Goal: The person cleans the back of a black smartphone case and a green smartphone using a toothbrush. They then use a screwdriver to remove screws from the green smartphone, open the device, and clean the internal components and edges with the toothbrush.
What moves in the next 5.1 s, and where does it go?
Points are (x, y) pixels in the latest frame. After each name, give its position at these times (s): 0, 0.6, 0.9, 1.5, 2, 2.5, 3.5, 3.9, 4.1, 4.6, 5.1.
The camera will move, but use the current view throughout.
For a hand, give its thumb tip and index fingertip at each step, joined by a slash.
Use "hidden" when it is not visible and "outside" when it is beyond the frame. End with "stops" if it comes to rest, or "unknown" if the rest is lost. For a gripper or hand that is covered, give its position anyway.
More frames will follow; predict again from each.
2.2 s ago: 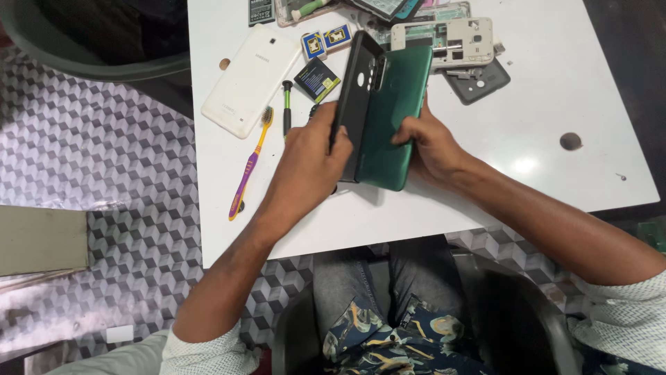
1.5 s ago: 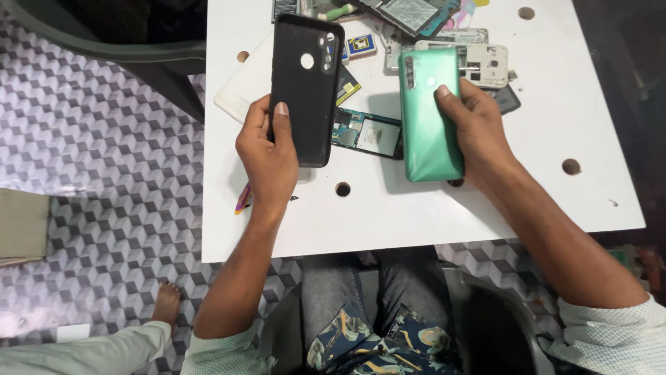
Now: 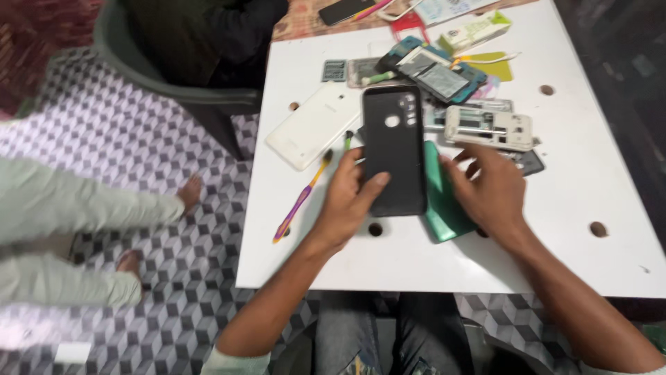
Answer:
black phone case: (393, 151) (415, 156) (427, 163) (425, 164) (424, 167) (421, 168) (421, 170) (411, 175) (411, 170) (417, 163) (411, 163)
green smartphone: (443, 194) (472, 232) stops
yellow and purple toothbrush: (303, 196) (303, 196) (303, 196) (321, 182) (369, 169) (387, 193) (403, 232) (396, 237) (360, 218) (364, 202) (407, 174)
left hand: (381, 177)/(377, 155) (401, 180)/(381, 171) (299, 202)/(287, 187) (311, 201)/(308, 178) (351, 191)/(375, 160) (357, 200)/(389, 173) (370, 238)/(408, 224) (356, 239)/(397, 225) (329, 228)/(361, 211) (338, 212)/(357, 182) (389, 197)/(389, 165)
right hand: (445, 164)/(459, 156) (442, 134)/(396, 144) (458, 133)/(402, 139) (452, 135)/(400, 151) (450, 140)/(396, 162) (447, 143)/(399, 156) (454, 152)/(394, 166) (443, 155)/(389, 166) (442, 154)/(390, 165) (451, 147)/(396, 145) (445, 154)/(397, 149)

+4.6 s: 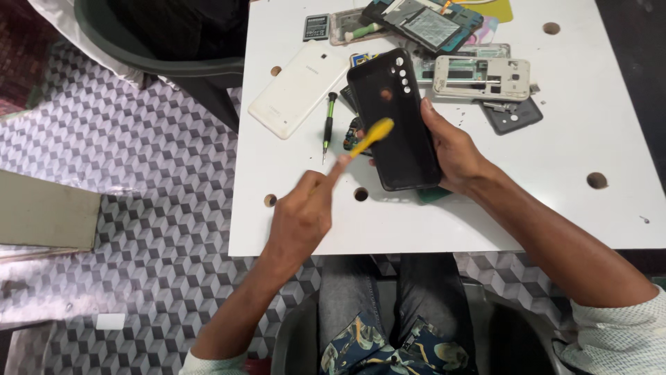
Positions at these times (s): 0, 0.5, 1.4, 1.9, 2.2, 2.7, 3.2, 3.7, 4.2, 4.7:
black phone case: (394, 119) (390, 121) (399, 117) (391, 128) (399, 119) (401, 112) (411, 108) (402, 116) (393, 122) (388, 137)
yellow and purple toothbrush: (341, 164) (379, 129) (337, 114) (332, 118) (321, 126) (347, 143) (359, 160) (363, 163) (371, 193) (373, 205)
left hand: (319, 176)/(334, 144) (367, 157)/(363, 123) (316, 135)/(338, 107) (299, 152)/(327, 110) (297, 164)/(316, 125) (324, 187)/(337, 140) (344, 187)/(357, 152) (353, 198)/(367, 171) (355, 221)/(379, 188) (346, 212)/(380, 194)
right hand: (427, 97)/(374, 103) (423, 107)/(377, 107) (433, 98)/(377, 106) (419, 110)/(374, 119) (424, 111)/(382, 102) (434, 105)/(396, 80) (450, 91)/(385, 89) (439, 103)/(381, 102) (432, 108)/(376, 112) (422, 122)/(371, 120)

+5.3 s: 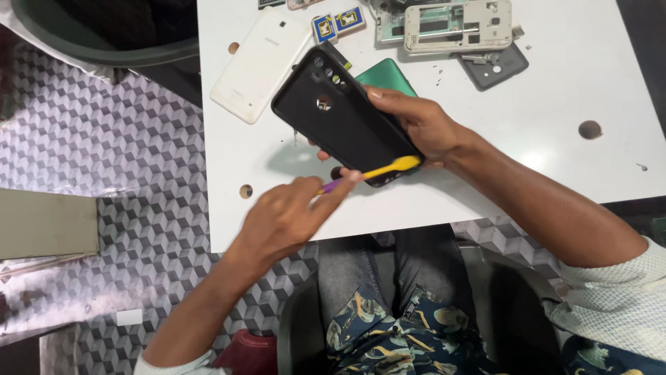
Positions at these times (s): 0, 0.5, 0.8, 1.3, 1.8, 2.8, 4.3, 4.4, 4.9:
black phone case: (347, 116) (349, 124) (355, 108) (357, 100) (347, 109) (345, 107) (359, 87) (354, 101) (346, 131)
yellow and purple toothbrush: (348, 181) (346, 188) (349, 180) (340, 172) (343, 189) (313, 189) (324, 198) (299, 195) (329, 186)
left hand: (313, 199)/(345, 174) (316, 197)/(353, 173) (323, 193)/(354, 170) (316, 189)/(342, 162) (311, 201)/(347, 180) (293, 213)/(312, 181) (321, 223)/(323, 197) (298, 213)/(294, 189) (310, 204)/(322, 174)
right hand: (372, 93)/(322, 107) (375, 102)/(326, 102) (385, 79)/(331, 88) (391, 70)/(332, 82) (381, 85)/(330, 87) (390, 111)/(330, 90) (396, 80)/(349, 73) (385, 70)/(329, 81) (389, 76)/(319, 103)

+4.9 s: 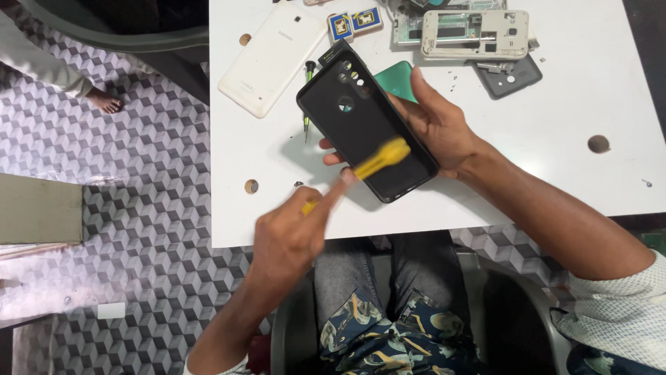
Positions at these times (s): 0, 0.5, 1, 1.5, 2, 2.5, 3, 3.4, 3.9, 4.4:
black phone case: (366, 126) (384, 139) (384, 139) (384, 139) (384, 131) (390, 123) (387, 119) (390, 116) (532, 93) (541, 124)
yellow and purple toothbrush: (342, 181) (337, 164) (322, 135) (334, 164) (353, 182) (304, 132) (325, 175) (356, 213) (232, 183) (239, 175)
left hand: (321, 199)/(338, 169) (314, 179)/(339, 154) (298, 151)/(322, 123) (303, 177)/(321, 144) (325, 182)/(346, 152) (282, 163)/(301, 131) (318, 203)/(333, 171) (338, 219)/(353, 187) (231, 196)/(227, 172) (235, 184)/(230, 162)
right hand: (418, 73)/(339, 95) (403, 78)/(339, 108) (399, 84)/(343, 110) (400, 83)/(344, 109) (408, 78)/(349, 97) (409, 77)/(355, 95) (412, 77)/(358, 96) (421, 71)/(359, 87) (486, 126)/(496, 55) (519, 83)/(562, 63)

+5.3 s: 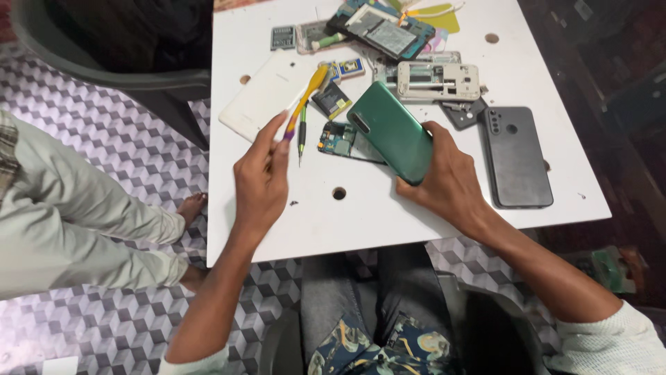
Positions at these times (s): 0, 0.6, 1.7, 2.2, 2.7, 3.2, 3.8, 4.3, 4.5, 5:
green smartphone: (393, 133) (414, 128) (413, 129) (383, 147) (368, 158) (376, 158) (376, 162) (372, 147) (372, 147) (413, 116)
yellow and purple toothbrush: (290, 126) (362, 104) (364, 139) (327, 101) (308, 106) (294, 100) (331, 126) (334, 98) (328, 80) (291, 106)
left hand: (286, 145)/(285, 114) (328, 151)/(347, 121) (336, 174)/(365, 152) (338, 145)/(330, 125) (330, 141)/(327, 129) (313, 138)/(311, 116) (330, 153)/(325, 144) (323, 142)/(317, 139) (293, 122)/(296, 122) (271, 136)/(266, 127)
right hand: (400, 180)/(428, 123) (417, 182)/(446, 117) (415, 184)/(442, 119) (399, 201)/(409, 135) (377, 192)/(390, 158) (375, 168)/(373, 145) (373, 170)/(370, 149) (375, 165)/(376, 144) (376, 164)/(376, 144) (427, 107)/(410, 106)

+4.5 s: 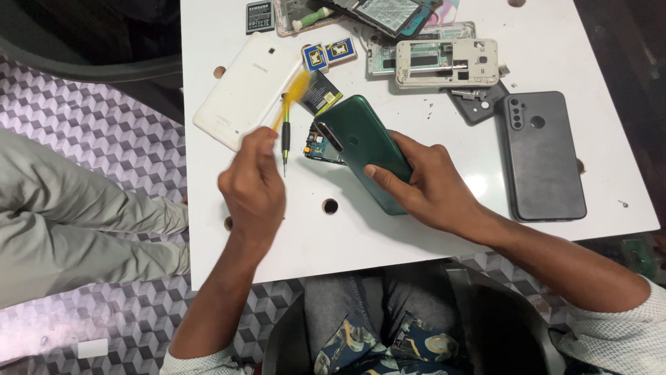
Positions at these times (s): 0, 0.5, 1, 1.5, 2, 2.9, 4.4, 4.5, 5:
green smartphone: (367, 155) (418, 112) (394, 123) (387, 139) (375, 154) (384, 157) (379, 157) stops
yellow and purple toothbrush: (271, 132) (250, 130) (271, 133) (261, 138) stops
black and green screwdriver: (285, 134) (285, 134) (285, 134) (280, 125) (245, 156) (303, 184) (308, 200) stops
left hand: (267, 134)/(272, 131) (251, 142)/(243, 133) (281, 140)/(271, 136) (283, 131)/(275, 134) (255, 157)/(245, 138) (326, 181)/(327, 168) (334, 188)/(335, 181) (333, 188)/(336, 180) (337, 192)/(339, 185)
right hand: (374, 174)/(374, 146) (436, 101)/(415, 95) (434, 105)/(378, 111) (401, 150)/(366, 135) (371, 180)/(369, 130) (377, 181)/(377, 126) (372, 191)/(383, 121) stops

